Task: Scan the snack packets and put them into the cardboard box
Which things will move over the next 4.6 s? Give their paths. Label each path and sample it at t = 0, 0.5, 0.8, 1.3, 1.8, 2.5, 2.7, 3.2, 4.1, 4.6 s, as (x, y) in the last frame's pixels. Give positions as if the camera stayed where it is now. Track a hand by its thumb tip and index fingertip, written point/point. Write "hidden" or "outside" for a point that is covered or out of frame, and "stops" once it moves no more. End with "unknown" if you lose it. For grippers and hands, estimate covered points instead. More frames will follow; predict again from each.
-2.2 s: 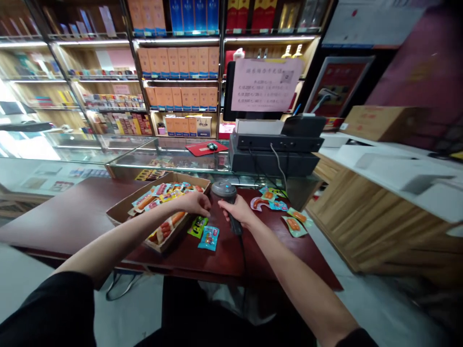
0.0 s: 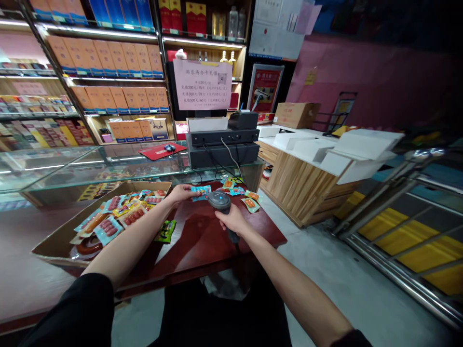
gray handheld barcode scanner: (221, 206) (220, 204) (219, 203) (199, 195) (174, 200) (206, 198) (215, 198) (225, 205) (222, 212) (221, 212)
blue snack packet: (200, 193) (200, 191) (200, 191) (162, 181) hidden hidden hidden hidden hidden hidden
lime green snack packet: (166, 231) (166, 231) (166, 231) (166, 231) (166, 231) (178, 225) (180, 223) (187, 219) (201, 195) (200, 193)
left hand: (202, 194)/(197, 193) (202, 193)/(198, 191) (201, 193)/(196, 192) (167, 185)/(158, 184) (135, 192)/(129, 192) (174, 224)/(174, 226) (172, 228)/(172, 227) (184, 228)/(187, 221) (201, 196)/(198, 194) (200, 194)/(197, 192)
right hand: (215, 214)/(219, 215) (213, 211)/(218, 215) (214, 210)/(217, 213) (192, 204)/(198, 205) (168, 210)/(174, 209) (199, 205)/(204, 207) (209, 205)/(213, 209) (217, 212)/(222, 215) (215, 219)/(220, 221) (214, 220)/(219, 220)

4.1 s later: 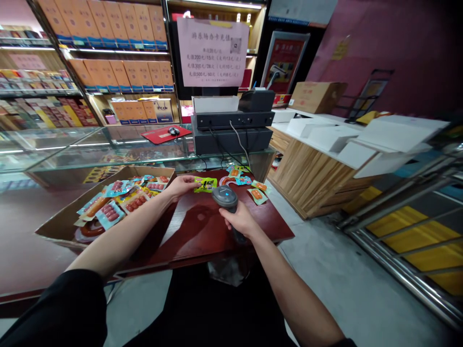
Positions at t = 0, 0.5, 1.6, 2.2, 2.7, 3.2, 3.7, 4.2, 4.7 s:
gray handheld barcode scanner: (226, 203) (226, 204) (199, 189) (282, 203) (301, 212) (263, 201) (209, 191) (200, 190) (200, 190)
green and orange snack packet: (258, 196) (258, 196) (258, 196) (258, 196) (260, 198) (230, 193) (187, 172) (181, 168) (180, 170)
left hand: (205, 185)/(202, 182) (204, 184)/(201, 181) (164, 166)/(163, 164) (260, 190)/(261, 187) (252, 199)/(263, 197) (226, 197)/(233, 195) (187, 174)/(188, 173) (182, 167)/(183, 169) (181, 168)/(182, 169)
right hand: (219, 211)/(224, 212) (218, 211)/(223, 212) (190, 198)/(195, 196) (270, 206)/(274, 207) (288, 214)/(293, 219) (250, 205)/(253, 206) (200, 200)/(207, 201) (190, 199)/(196, 200) (190, 199)/(196, 200)

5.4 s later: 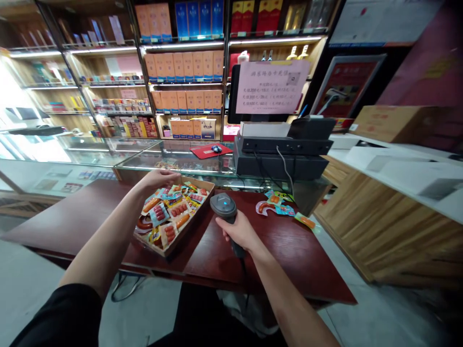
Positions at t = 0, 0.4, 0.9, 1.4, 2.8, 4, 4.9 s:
gray handheld barcode scanner: (226, 211) (279, 218) (362, 258) (362, 259) (244, 209) (229, 208) (298, 216)
green and orange snack packet: (307, 222) (307, 222) (313, 225) (306, 225) (224, 186) (168, 176) hidden
left hand: (182, 176)/(179, 178) (251, 188)/(246, 189) (322, 227)/(319, 220) (299, 226)/(306, 225) (224, 186)/(221, 185) (166, 171)/(164, 170) (274, 194)/(266, 194)
right hand: (217, 218)/(221, 218) (269, 223)/(274, 224) (344, 256)/(348, 261) (344, 257)/(347, 263) (234, 214)/(239, 215) (219, 214)/(224, 215) (284, 219)/(288, 222)

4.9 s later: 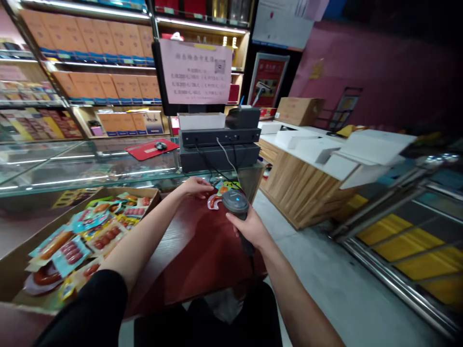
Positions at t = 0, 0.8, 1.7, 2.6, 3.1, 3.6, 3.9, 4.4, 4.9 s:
gray handheld barcode scanner: (237, 207) (256, 212) (177, 219) (175, 219) (166, 220) (149, 227) (189, 210) (258, 207) (270, 209)
blue snack packet: hidden (228, 206) (141, 211) (140, 211) (114, 201) hidden hidden hidden hidden
left hand: (216, 189)/(212, 189) (225, 208)/(225, 203) (151, 212)/(153, 205) (151, 211)/(151, 204) (133, 200)/(131, 195) (85, 200)/(86, 198) (157, 185)/(153, 183) (232, 191)/(227, 188) (230, 194)/(231, 188)
right hand: (225, 214)/(230, 215) (245, 216)/(251, 220) (164, 232)/(175, 229) (163, 231)/(171, 229) (153, 235)/(164, 232) (134, 242)/(146, 237) (177, 222)/(187, 222) (248, 211)/(252, 213) (260, 212)/(264, 216)

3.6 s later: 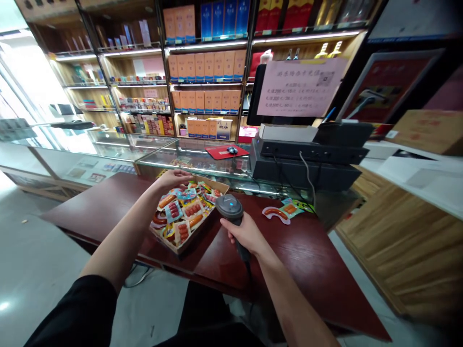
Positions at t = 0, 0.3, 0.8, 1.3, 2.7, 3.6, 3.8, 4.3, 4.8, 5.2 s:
gray handheld barcode scanner: (231, 213) (268, 212) (353, 242) (374, 252) (278, 226) (258, 218) (259, 218) (241, 205) (230, 206) (267, 214)
lime green snack packet: (303, 206) (303, 206) (303, 206) (304, 209) (256, 196) (239, 192) (238, 192) (200, 176) hidden hidden
curved sausage in clear wrapper: (276, 213) (276, 213) (276, 213) (282, 220) (227, 228) stops
left hand: (194, 178)/(191, 177) (241, 182)/(235, 180) (306, 212)/(299, 207) (301, 215)/(303, 209) (256, 198)/(253, 193) (239, 193)/(237, 187) (240, 191)/(236, 188) (204, 176)/(199, 174) (194, 171)/(190, 171) (252, 198)/(248, 195)
right hand: (220, 220)/(227, 220) (256, 218)/(262, 222) (336, 240)/(341, 246) (354, 248)/(358, 257) (265, 229)/(271, 232) (245, 221)/(250, 225) (246, 222)/(251, 224) (231, 214)/(236, 213) (221, 212)/(226, 211) (256, 219)/(261, 220)

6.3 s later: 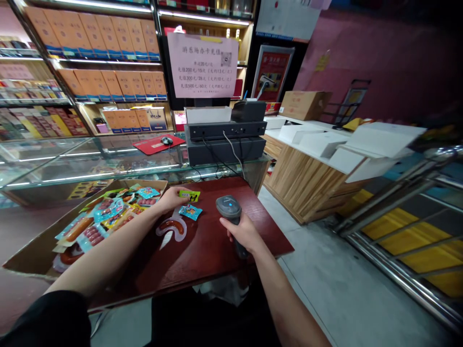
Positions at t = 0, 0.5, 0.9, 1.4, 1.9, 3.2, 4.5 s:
gray handheld barcode scanner: (230, 212) (224, 211) (213, 214) (212, 218) (198, 209) (220, 213) (220, 218)
green and orange snack packet: (190, 196) (192, 191) (196, 195) (196, 197) (175, 187) hidden hidden
blue snack packet: (190, 211) (190, 211) (190, 211) (190, 211) (190, 211) (190, 211) (196, 201)
left hand: (192, 200)/(192, 195) (196, 194)/(193, 192) (197, 198)/(195, 191) (195, 199)/(193, 194) (176, 188)/(171, 184) (198, 202)/(195, 198) (198, 200)/(193, 196)
right hand: (221, 219)/(225, 220) (214, 218)/(218, 219) (204, 222)/(207, 220) (203, 226)/(207, 225) (188, 219)/(193, 217) (210, 221)/(216, 220) (210, 227)/(215, 227)

